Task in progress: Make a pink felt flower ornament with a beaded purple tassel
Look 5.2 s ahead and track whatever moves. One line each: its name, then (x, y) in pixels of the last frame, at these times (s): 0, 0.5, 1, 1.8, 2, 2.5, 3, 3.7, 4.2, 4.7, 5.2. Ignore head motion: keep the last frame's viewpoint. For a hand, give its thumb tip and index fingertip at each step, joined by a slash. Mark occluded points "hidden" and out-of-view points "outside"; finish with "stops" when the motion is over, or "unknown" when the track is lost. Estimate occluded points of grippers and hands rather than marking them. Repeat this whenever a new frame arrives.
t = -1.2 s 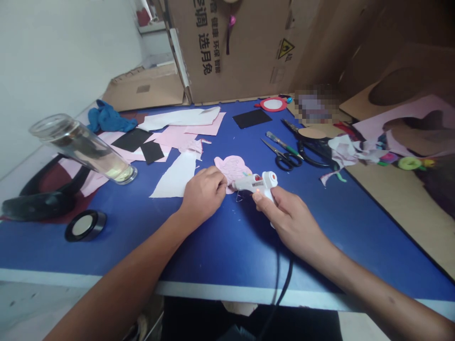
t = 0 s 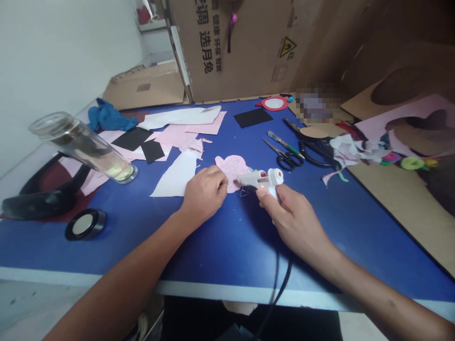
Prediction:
white hot glue gun: (266, 181) (275, 180) (277, 180) (282, 179) (282, 178) (281, 179) (282, 178) (281, 179) (282, 179) (287, 177) (287, 177)
pink felt flower: (232, 173) (232, 173) (232, 174) (234, 176) (234, 176) (234, 176) (235, 178) (234, 181) (229, 193) (227, 192) (225, 189)
left hand: (221, 184)/(224, 189) (223, 185)/(227, 191) (217, 188)/(228, 190) (214, 186)/(228, 188) (215, 188)/(227, 190) (215, 188)/(227, 188) (209, 183)/(225, 187) (207, 188)/(220, 195) (203, 178)/(215, 179) (212, 179)/(213, 163) (205, 174)/(208, 163)
right hand: (257, 187)/(266, 206) (266, 186)/(269, 208) (270, 186)/(271, 207) (273, 184)/(274, 207) (274, 185)/(275, 207) (273, 184)/(275, 208) (272, 184)/(275, 208) (272, 184)/(275, 209) (273, 183)/(276, 209) (278, 181)/(276, 206) (279, 181)/(281, 209)

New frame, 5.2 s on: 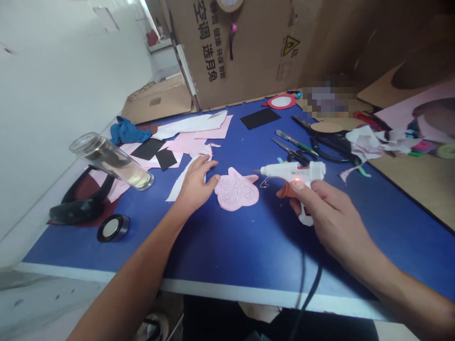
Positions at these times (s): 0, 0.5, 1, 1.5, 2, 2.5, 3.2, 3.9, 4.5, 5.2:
white hot glue gun: (299, 175) (299, 175) (302, 173) (305, 171) (301, 173) (302, 175) (313, 171) (313, 173) (304, 177) (295, 181)
pink felt flower: (237, 190) (236, 187) (242, 178) stops
left hand: (216, 177)/(218, 166) (216, 179)/(226, 177) (228, 188)/(234, 185) (234, 191)/(235, 184) (235, 190)/(241, 185) (237, 191)/(246, 182) (241, 182)/(242, 183) (244, 181)/(241, 184) (243, 179)/(241, 185) (241, 182)/(243, 184)
right hand: (290, 179)/(294, 208) (289, 179)/(285, 201) (292, 177)/(286, 199) (294, 174)/(294, 201) (291, 176)/(290, 201) (294, 179)/(292, 203) (304, 175)/(296, 198) (304, 175)/(298, 199) (295, 181)/(293, 205) (285, 187)/(285, 207)

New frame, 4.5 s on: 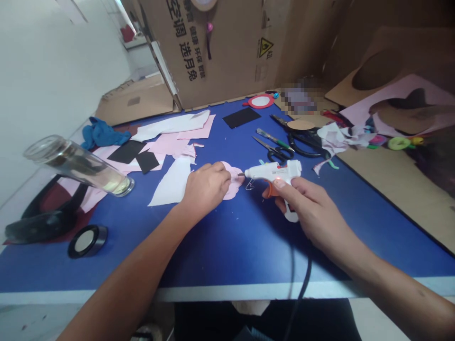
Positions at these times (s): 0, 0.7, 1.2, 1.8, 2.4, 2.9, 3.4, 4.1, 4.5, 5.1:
white hot glue gun: (279, 173) (272, 178) (269, 179) (263, 179) stops
right hand: (272, 178)/(272, 201) (263, 184)/(265, 204) (261, 185)/(263, 205) (253, 185)/(258, 203) (250, 186)/(255, 204) (251, 185)/(257, 205) (253, 185)/(260, 206) stops

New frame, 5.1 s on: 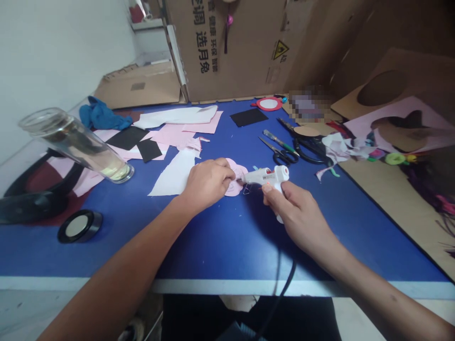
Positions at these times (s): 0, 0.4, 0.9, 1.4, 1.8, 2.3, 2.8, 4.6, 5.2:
white hot glue gun: (271, 178) (278, 178) (286, 177) (286, 176) (285, 176) (287, 176) (287, 176) (289, 175) (295, 173)
right hand: (263, 183)/(268, 205) (270, 182)/(272, 205) (279, 179)/(278, 204) (278, 179)/(278, 203) (279, 179)/(277, 202) (280, 178)/(278, 203) (279, 178)/(278, 203) (283, 177)/(279, 200) (289, 172)/(281, 196)

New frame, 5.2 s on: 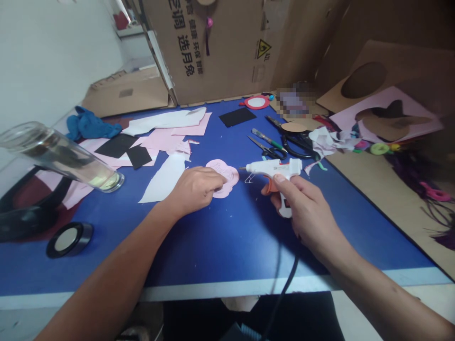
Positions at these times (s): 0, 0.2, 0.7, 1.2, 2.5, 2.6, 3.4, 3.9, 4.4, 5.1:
white hot glue gun: (279, 171) (280, 171) (281, 170) (275, 164) (121, 200) (122, 203) (125, 209) stops
pink felt flower: (220, 178) (220, 178) (220, 178) (216, 184) (216, 184) (216, 184) (215, 182) (214, 194) (217, 200) (216, 191)
left hand: (207, 185)/(219, 194) (208, 184)/(222, 192) (211, 180)/(227, 180) (220, 173)/(225, 174) (106, 236)/(110, 230) (106, 236)/(109, 232) (169, 216)/(169, 205) (198, 188)/(193, 183) (204, 186)/(199, 167) (204, 165)/(204, 166)
right hand: (272, 171)/(267, 195) (272, 171)/(267, 194) (273, 170)/(267, 193) (266, 167)/(260, 176) (231, 158)/(227, 151) (228, 160)/(224, 152) (216, 166)/(213, 162) (223, 175)/(224, 175) (218, 179)/(215, 171) (219, 176)/(217, 166)

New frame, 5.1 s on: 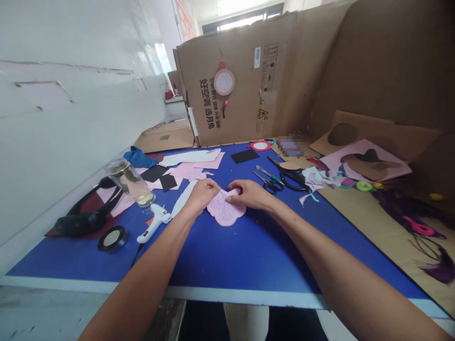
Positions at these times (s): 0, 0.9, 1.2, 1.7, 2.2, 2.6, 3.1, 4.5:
pink felt flower: (226, 207) (229, 193) (227, 192) (228, 192) (230, 191) (231, 195) (228, 188) (229, 170)
left hand: (219, 190)/(219, 191) (224, 173)/(224, 184) (226, 177)/(220, 187) (229, 180)/(224, 183) (230, 180)/(227, 185) (232, 183)/(229, 187) (229, 179)/(223, 188) (229, 183)/(228, 183)
right hand: (229, 200)/(228, 192) (234, 187)/(235, 175) (232, 186)/(234, 178) (230, 185)/(234, 182) (236, 173)/(239, 181) (233, 178)/(240, 180) (233, 179)/(240, 183) (236, 174)/(242, 177)

